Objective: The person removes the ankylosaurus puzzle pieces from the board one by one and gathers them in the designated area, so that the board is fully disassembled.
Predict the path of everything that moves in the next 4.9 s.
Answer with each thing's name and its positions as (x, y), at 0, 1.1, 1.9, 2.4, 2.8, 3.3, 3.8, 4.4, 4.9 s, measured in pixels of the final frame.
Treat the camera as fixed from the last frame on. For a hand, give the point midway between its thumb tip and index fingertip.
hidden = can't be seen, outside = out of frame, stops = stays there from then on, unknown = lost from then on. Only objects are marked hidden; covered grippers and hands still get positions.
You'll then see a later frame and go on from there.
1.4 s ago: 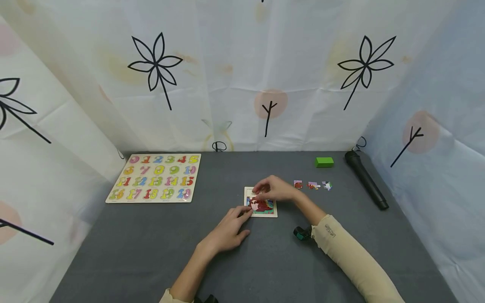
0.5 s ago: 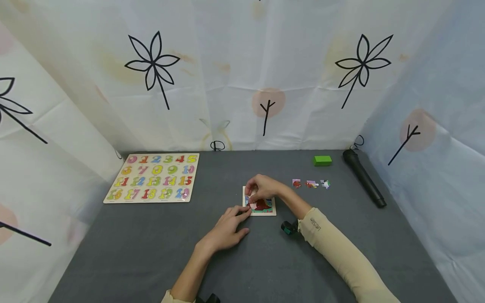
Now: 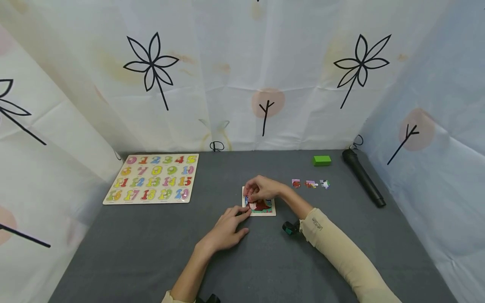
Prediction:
blue, red and white puzzle piece: (249, 199) (250, 197) (293, 194) (298, 196) (298, 199) hidden hidden hidden hidden
right hand: (246, 199) (247, 196) (289, 192) (296, 196) (294, 195) (269, 199) (256, 199) stops

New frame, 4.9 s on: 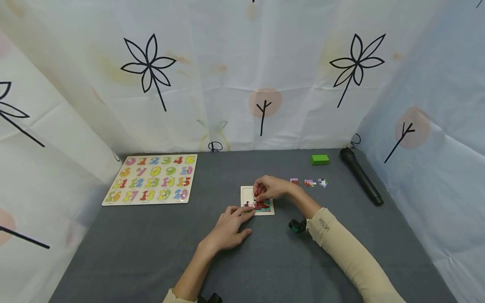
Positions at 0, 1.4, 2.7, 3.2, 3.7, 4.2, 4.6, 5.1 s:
dark red puzzle piece: (258, 199) (259, 200) (259, 197) (256, 195) (258, 192) (268, 191) (302, 193) (313, 197)
right hand: (254, 199) (255, 197) (256, 198) (257, 196) (259, 191) (268, 188) (299, 189) (310, 193)

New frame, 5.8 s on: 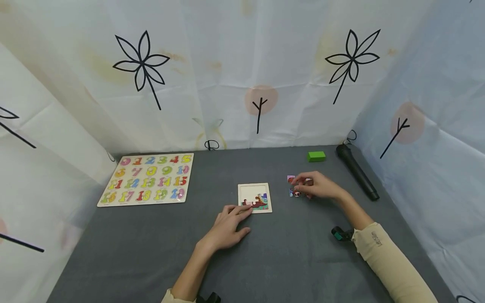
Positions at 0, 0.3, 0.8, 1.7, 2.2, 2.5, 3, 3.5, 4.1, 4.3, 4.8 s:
blue and orange puzzle piece: (262, 198) (262, 198) (263, 198) (264, 196) (279, 191) (303, 188) (325, 193) stops
right hand: (295, 188) (274, 192) (259, 198) (262, 195) (277, 192) (301, 186) (322, 190) (321, 192) (292, 192) (271, 196) (244, 202)

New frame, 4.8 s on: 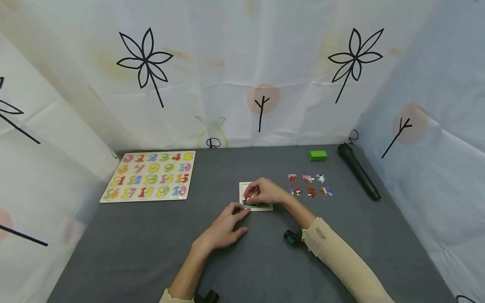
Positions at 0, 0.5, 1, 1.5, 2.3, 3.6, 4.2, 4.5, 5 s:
green, red and white corner puzzle piece: (247, 204) (247, 204) (247, 203) (246, 202) (248, 200) (318, 194) (303, 204) (297, 206) (296, 208)
right hand: (246, 200) (244, 202) (245, 202) (244, 204) (247, 196) (316, 191) (302, 203) (295, 205) (286, 202)

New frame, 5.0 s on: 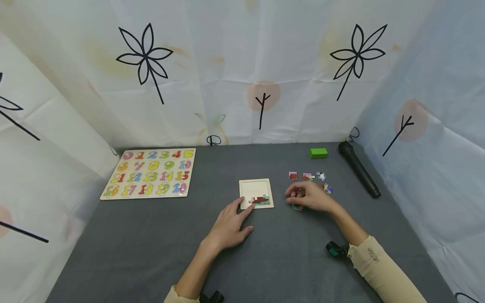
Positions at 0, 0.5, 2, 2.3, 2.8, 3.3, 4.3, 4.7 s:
green and red corner puzzle piece: (265, 200) (265, 200) (264, 202) (264, 201) (264, 200) (264, 201) (272, 200) (295, 197)
right hand: (287, 200) (258, 197) (263, 203) (263, 202) (262, 201) (262, 202) (270, 199) (294, 197)

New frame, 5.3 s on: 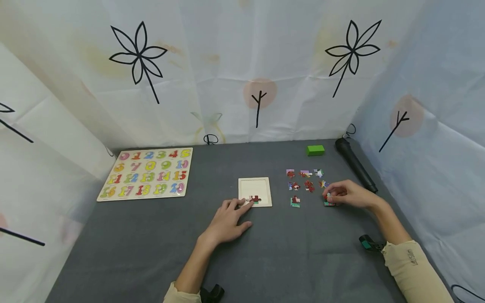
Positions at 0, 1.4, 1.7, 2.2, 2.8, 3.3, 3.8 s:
red and white puzzle piece with green edge: (255, 199) (255, 199) (255, 199) (254, 199) (257, 198) (295, 195) (313, 202)
right hand: (326, 198) (278, 197) (260, 196) (256, 201) (260, 196) (298, 194) (316, 201)

